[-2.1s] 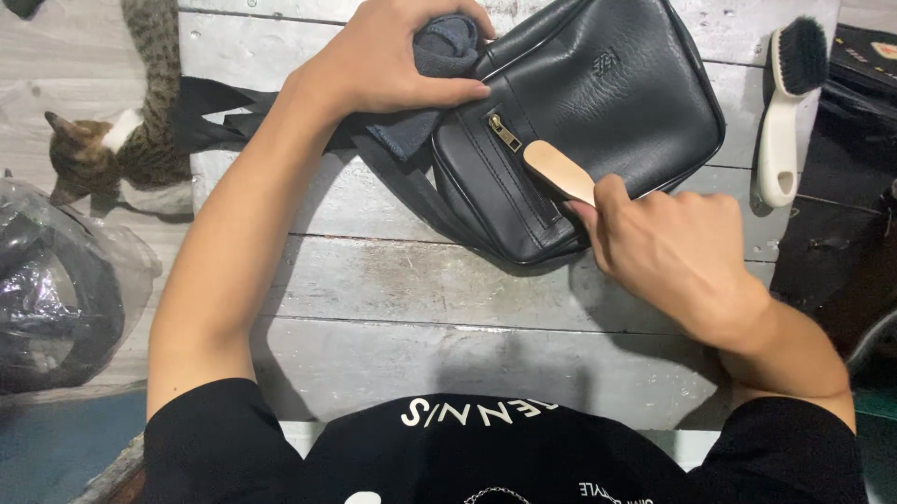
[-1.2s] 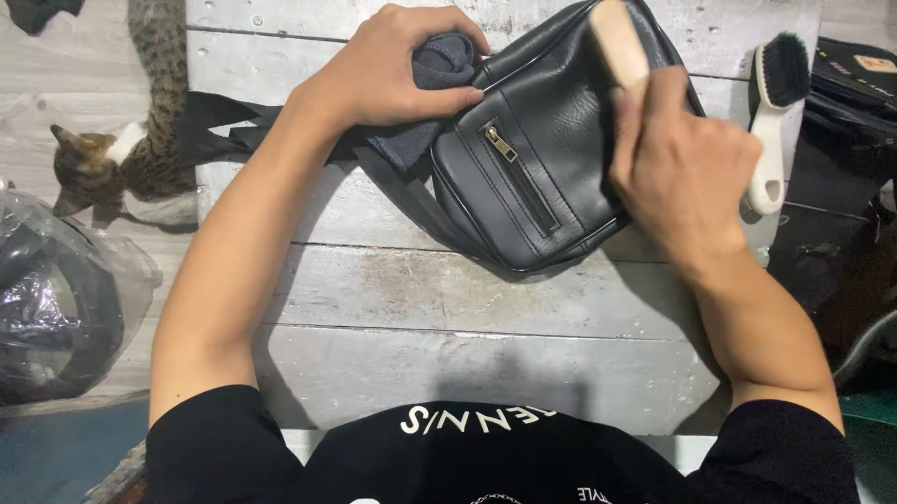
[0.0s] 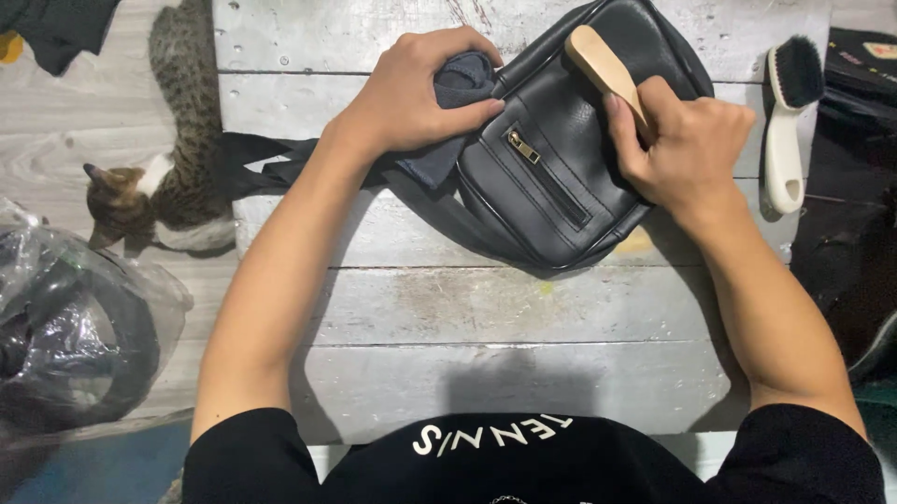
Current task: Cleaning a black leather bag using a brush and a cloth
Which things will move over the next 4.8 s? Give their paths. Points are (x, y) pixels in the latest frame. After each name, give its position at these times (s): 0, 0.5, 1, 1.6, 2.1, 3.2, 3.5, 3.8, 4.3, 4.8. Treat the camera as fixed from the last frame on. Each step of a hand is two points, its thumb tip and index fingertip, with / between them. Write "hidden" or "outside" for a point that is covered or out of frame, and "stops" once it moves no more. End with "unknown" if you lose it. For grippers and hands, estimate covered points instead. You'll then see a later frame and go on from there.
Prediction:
dark grey cloth: (453, 102) (453, 117) stops
black leather bag: (583, 137) (595, 140) (593, 137) (596, 151) stops
left hand: (498, 103)/(496, 71) (497, 106)/(484, 76) (497, 112)/(489, 82) (499, 118)/(488, 89) (499, 121)/(489, 94) stops
right hand: (619, 94)/(654, 121) (616, 103)/(651, 128) (621, 104)/(655, 137) (619, 104)/(651, 130) (621, 101)/(654, 131) (620, 98)/(655, 123) (623, 101)/(657, 125) (631, 103)/(650, 90) stops

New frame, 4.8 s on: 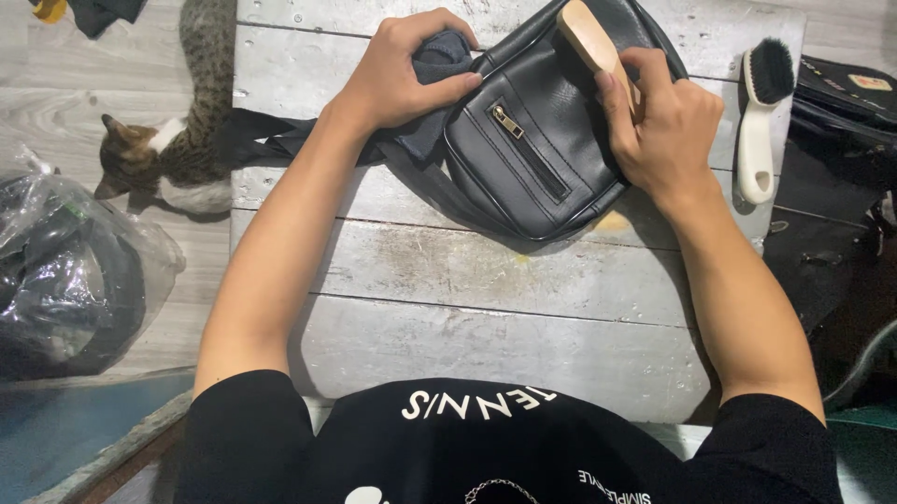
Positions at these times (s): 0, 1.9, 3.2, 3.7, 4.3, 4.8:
wooden brush: (603, 56) (674, 41) (671, 48) (641, 47) (688, 29) (695, 31)
dark grey cloth: (435, 74) hidden hidden (525, 35) (443, 129) (445, 132)
black leather bag: (566, 116) (550, 132) (537, 141) (520, 120) (542, 123) (546, 128)
left hand: (479, 77)/(471, 53) (630, 101)/(624, 86) (647, 67)/(646, 68) (540, 43)/(513, 26) (461, 105)/(440, 77) (461, 95)/(446, 69)
right hand: (608, 73)/(625, 65) (669, 50)/(682, 50) (668, 61)/(674, 53) (636, 72)/(663, 52) (687, 48)/(681, 33) (699, 36)/(690, 22)

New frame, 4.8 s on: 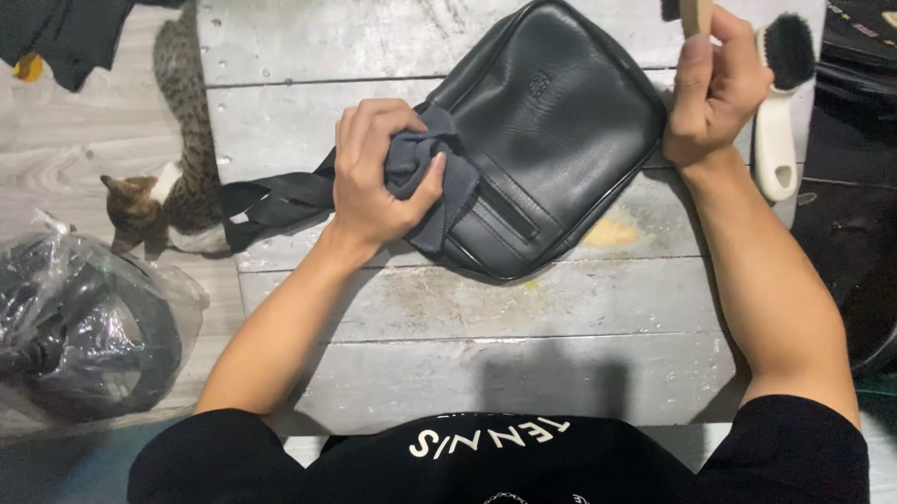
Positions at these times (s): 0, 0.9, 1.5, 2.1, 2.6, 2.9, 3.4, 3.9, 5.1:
wooden brush: (694, 20) (544, 167) (556, 185) (668, 202) (679, 201) (679, 201) (679, 201) (679, 201) (715, 149)
dark grey cloth: (432, 171) (430, 149) (449, 182) (381, 246) (381, 246) (381, 246) (381, 246) (381, 246) (401, 239)
grey wooden plank table: (507, 217) (507, 217) (507, 217) (507, 217) (508, 229) (510, 231) (511, 229) (512, 227) (505, 240)
left hand: (440, 155)/(420, 131) (462, 163)/(447, 145) (482, 197)/(477, 175) (341, 295)/(320, 237) (249, 283)/(245, 272) (252, 274)/(274, 281) (253, 273)/(272, 267) (253, 262)/(260, 291) (409, 253)/(394, 247)
right hand: (697, 42)/(687, 20) (552, 186)/(559, 173) (574, 208)/(583, 204) (648, 233)/(669, 183) (829, 172)/(785, 154) (808, 159)/(771, 176) (814, 163)/(775, 186) (824, 170)/(776, 188) (694, 195)/(717, 176)

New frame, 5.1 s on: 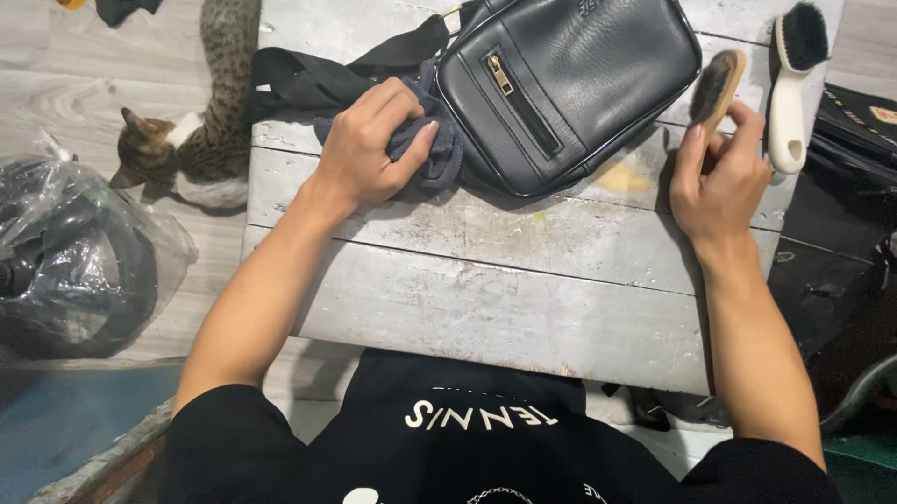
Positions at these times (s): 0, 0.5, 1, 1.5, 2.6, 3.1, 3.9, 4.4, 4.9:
wooden brush: (715, 106) (717, 92) (722, 90) (720, 96) (587, 103) (626, 80) (697, 73) stops
dark grey cloth: (418, 143) (418, 141) (420, 142) (421, 138) (423, 140) (424, 143) (523, 33) (484, 32) (480, 24)
black leather bag: (565, 73) (565, 73) (565, 73) (565, 73) (565, 73) (565, 73) (548, 101) (544, 112) (542, 100)
left hand: (431, 123)/(415, 123) (429, 121)/(415, 119) (433, 125)/(417, 121) (434, 126)/(418, 122) (439, 124)/(423, 123) (442, 182)/(435, 116) (533, 48)/(539, 12) (502, 37)/outside (492, 39)/outside
right hand: (697, 127)/(718, 111) (702, 115)/(721, 100) (703, 118)/(722, 105) (702, 126)/(723, 106) (619, 127)/(597, 81) (652, 108)/(631, 92) (672, 88)/(691, 115) (665, 90)/(687, 106) (658, 105)/(683, 95)

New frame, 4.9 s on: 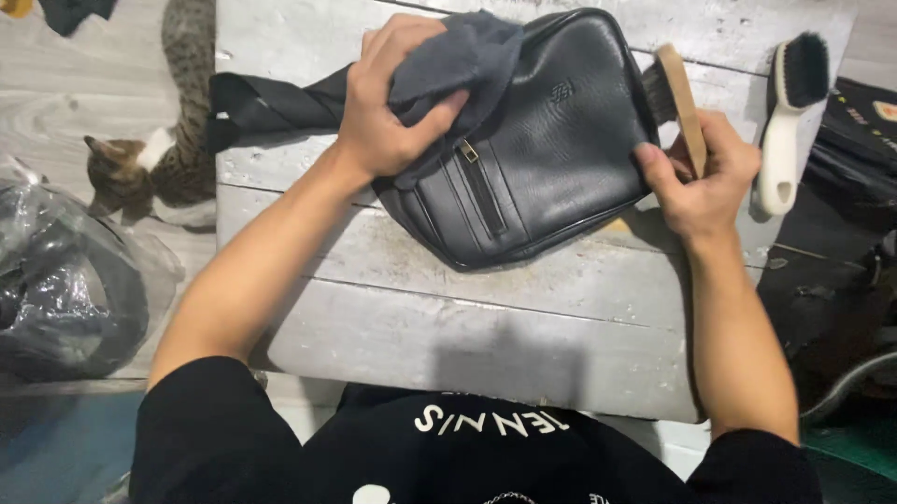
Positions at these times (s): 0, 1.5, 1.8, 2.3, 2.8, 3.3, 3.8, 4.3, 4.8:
wooden brush: (680, 109) (681, 123) (679, 120) (691, 131) (642, 132) (560, 203) (581, 175) (578, 158) (555, 169)
dark grey cloth: (451, 73) (446, 106) (450, 97) (433, 82) (451, 87) (457, 106) (457, 118) (417, 122) (449, 146)
black leather bag: (521, 140) (524, 153) (523, 151) (530, 145) (516, 138) (526, 148) (526, 157) (520, 160) (526, 168)
left hand: (461, 105)/(445, 51) (461, 108)/(440, 83) (461, 108)/(439, 73) (443, 92)/(419, 47) (457, 118)/(443, 77) (458, 124)/(444, 103) (462, 128)/(449, 111) (435, 122)/(410, 111) (448, 153)/(464, 136)
right hand: (640, 151)/(667, 138) (654, 149)/(667, 146) (676, 145)/(670, 163) (674, 156)/(673, 168) (649, 163)/(664, 122) (585, 205)/(585, 183) (596, 191)/(596, 164) (585, 184)/(583, 157) (571, 188)/(574, 156)

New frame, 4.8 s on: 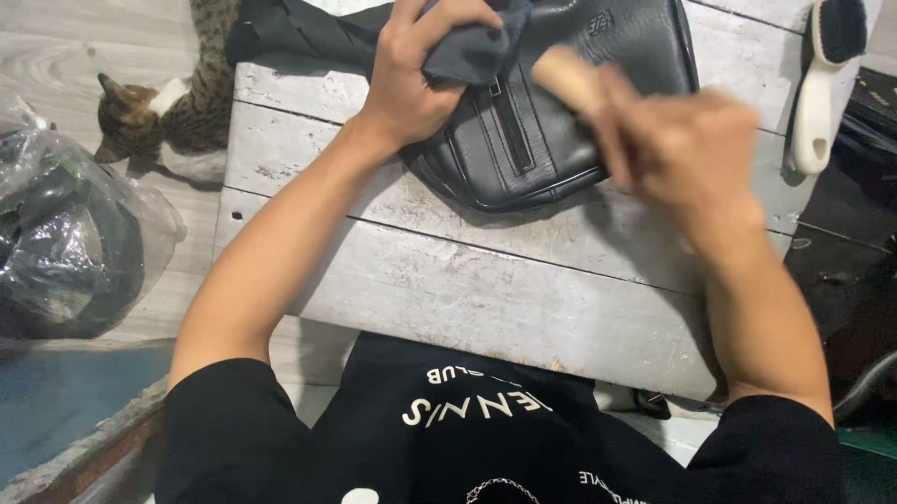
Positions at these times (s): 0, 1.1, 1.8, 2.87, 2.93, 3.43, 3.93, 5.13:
wooden brush: (582, 88) (577, 88) (571, 34) (518, 122) (501, 148) (537, 67) (511, 117) (535, 168)
dark grey cloth: (474, 45) (441, 30) stops
left hand: (471, 58)/(492, 29) (469, 20)/(459, 21) (460, 4)/(457, 10) (463, 6)/(460, 7) (463, 2)/(461, 6) (464, 4)/(458, 5) (451, 10)/outside (449, 13)/(460, 12)
right hand: (598, 108)/(603, 73) (601, 103)/(604, 67) (589, 53)/(602, 10) (538, 147)/(534, 112) (520, 163)/(519, 129) (542, 96)/(549, 60) (525, 137)/(520, 100) (556, 187)/(549, 146)

